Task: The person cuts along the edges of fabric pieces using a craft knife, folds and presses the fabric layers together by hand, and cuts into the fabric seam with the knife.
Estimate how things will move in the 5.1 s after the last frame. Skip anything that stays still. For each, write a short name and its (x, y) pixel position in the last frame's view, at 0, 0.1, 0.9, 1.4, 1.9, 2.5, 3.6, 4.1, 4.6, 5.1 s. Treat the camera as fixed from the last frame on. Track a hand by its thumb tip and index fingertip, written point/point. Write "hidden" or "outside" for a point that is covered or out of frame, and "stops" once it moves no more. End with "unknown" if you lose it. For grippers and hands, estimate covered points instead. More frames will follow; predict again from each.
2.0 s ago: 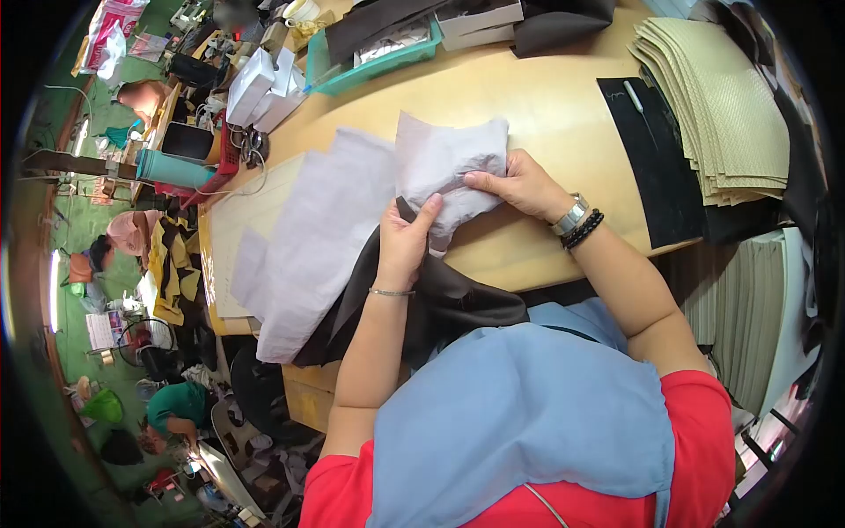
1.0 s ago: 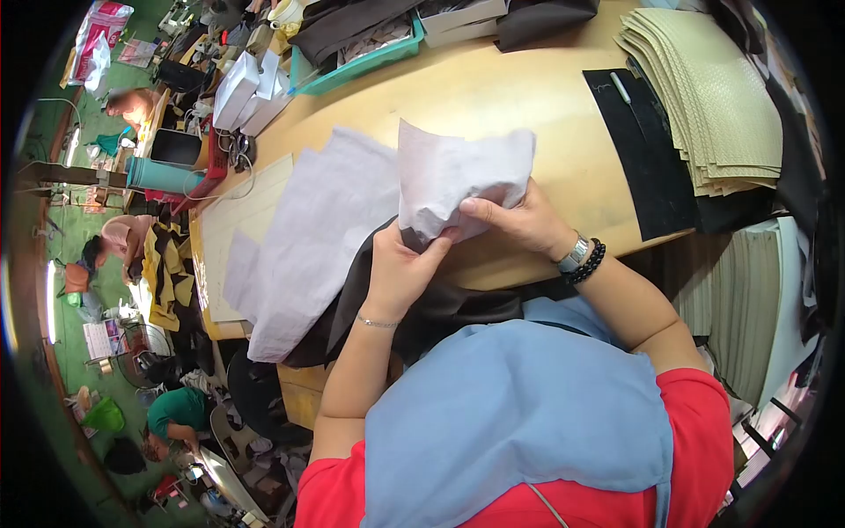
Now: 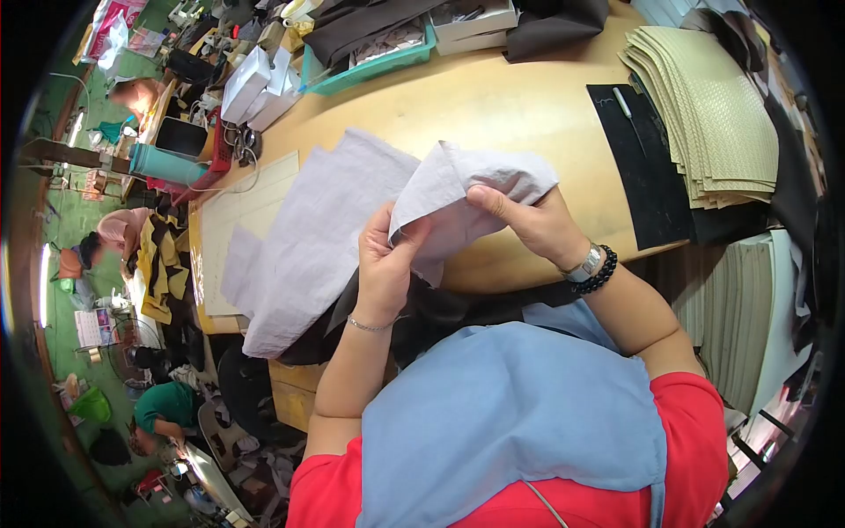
sewn lavender and dark brown fabric piece: (438, 222) (438, 226) (382, 202) (417, 252) (428, 241) (448, 245) (465, 266) (480, 274) (479, 269) (486, 281)
left hand: (425, 219)/(424, 200) (417, 214)/(418, 197) (340, 175)/(347, 164) (413, 235)/(398, 193) (435, 252)/(417, 207) (440, 232)/(436, 209) (443, 276)/(449, 273) (452, 271)/(461, 274) (466, 285)/(467, 290) (466, 298)/(465, 312)
right hand: (472, 199)/(463, 177) (470, 209)/(461, 183) (424, 181)/(408, 172) (434, 223)/(413, 189) (451, 235)/(431, 198) (456, 226)/(448, 209) (518, 297)/(515, 295) (515, 260)/(515, 258) (510, 282)/(495, 282) (515, 298)/(509, 296)

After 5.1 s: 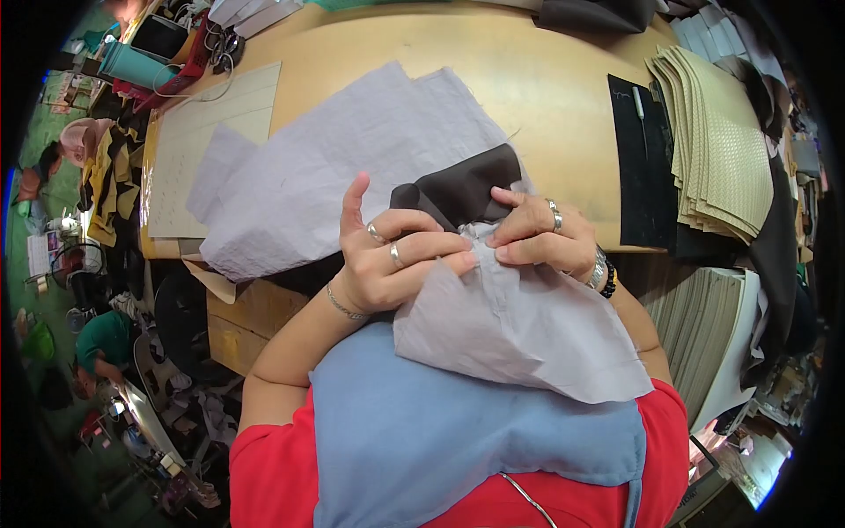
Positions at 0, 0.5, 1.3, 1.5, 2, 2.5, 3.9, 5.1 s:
sewn lavender and dark brown fabric piece: (478, 238) (465, 236) (466, 232) (470, 229) (467, 242) (470, 242) (436, 199) (482, 136)
left hand: (451, 252)/(447, 268) (454, 262)/(461, 277) (442, 245)/(448, 252) (439, 254)/(442, 262) (448, 269)/(451, 282) (441, 260)/(451, 265) (406, 173)/(421, 152) (523, 268)/(549, 188)
right hand: (506, 263)/(501, 259) (498, 266)/(487, 261) (503, 252)/(494, 245) (504, 252)/(497, 246) (500, 262)/(490, 252) (503, 267)/(501, 262) (470, 162)/(461, 131) (535, 237)/(537, 151)

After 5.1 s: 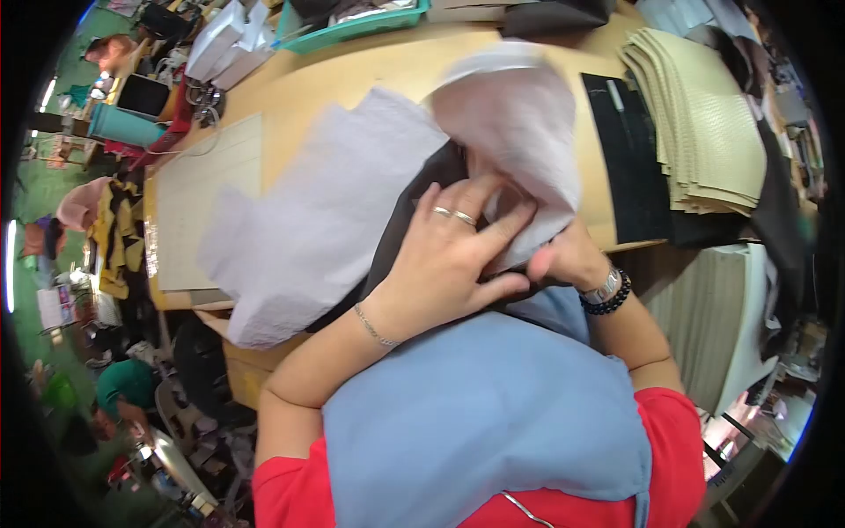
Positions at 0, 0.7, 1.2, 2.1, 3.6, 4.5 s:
sewn lavender and dark brown fabric piece: (456, 165) (521, 212) (501, 213) (449, 189) (450, 202) (449, 199)
left hand: (515, 287)/(528, 206) (514, 278)/(512, 217) (515, 171)/(515, 156) (441, 184)/(435, 149) (429, 200)/(448, 176) (449, 191)/(467, 116)
right hand: (519, 258)/(513, 170) (610, 190)/(640, 155) (532, 234)/(526, 206) (481, 172)/(486, 163) (473, 181)/(474, 172) (525, 122)/(532, 106)

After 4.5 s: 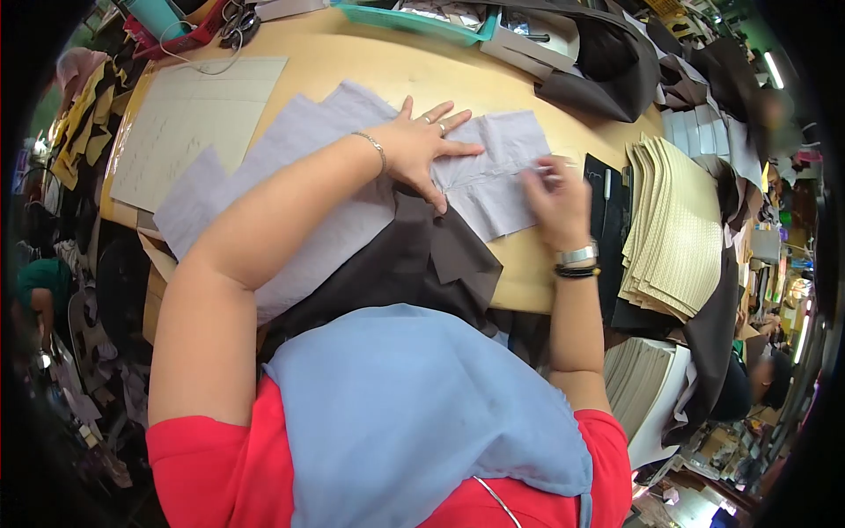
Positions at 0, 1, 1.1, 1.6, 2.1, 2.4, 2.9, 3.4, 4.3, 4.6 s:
gray-handled craft knife: (607, 189) (605, 185) (604, 166) (508, 165) (506, 168) (512, 171) (507, 183) (512, 179) (507, 188) (509, 188)
right hand: (525, 177)/(536, 166) (603, 210)/(609, 199) (585, 190)/(585, 179) (479, 175)/(488, 167) (481, 176)/(487, 170) (486, 180)/(494, 174) (479, 188)/(487, 185) (483, 183)/(491, 180) (479, 191)/(486, 190) (479, 193)/(486, 193)

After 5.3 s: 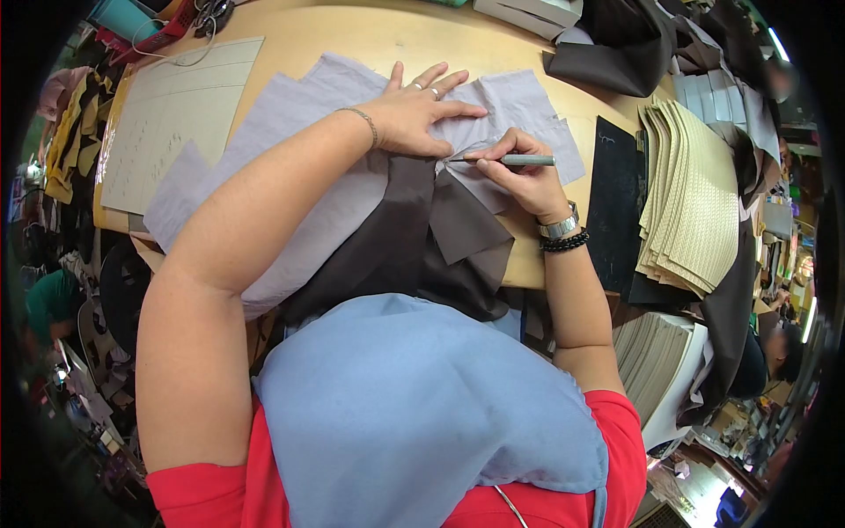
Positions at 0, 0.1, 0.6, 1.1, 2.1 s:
gray-handled craft knife: (512, 160) (513, 159) (512, 160) (556, 139) (628, 160)
right hand: (480, 164)/(489, 163) (480, 162)/(489, 161) (481, 164)/(488, 162) (528, 127)/(537, 125) (458, 166)/(459, 158)

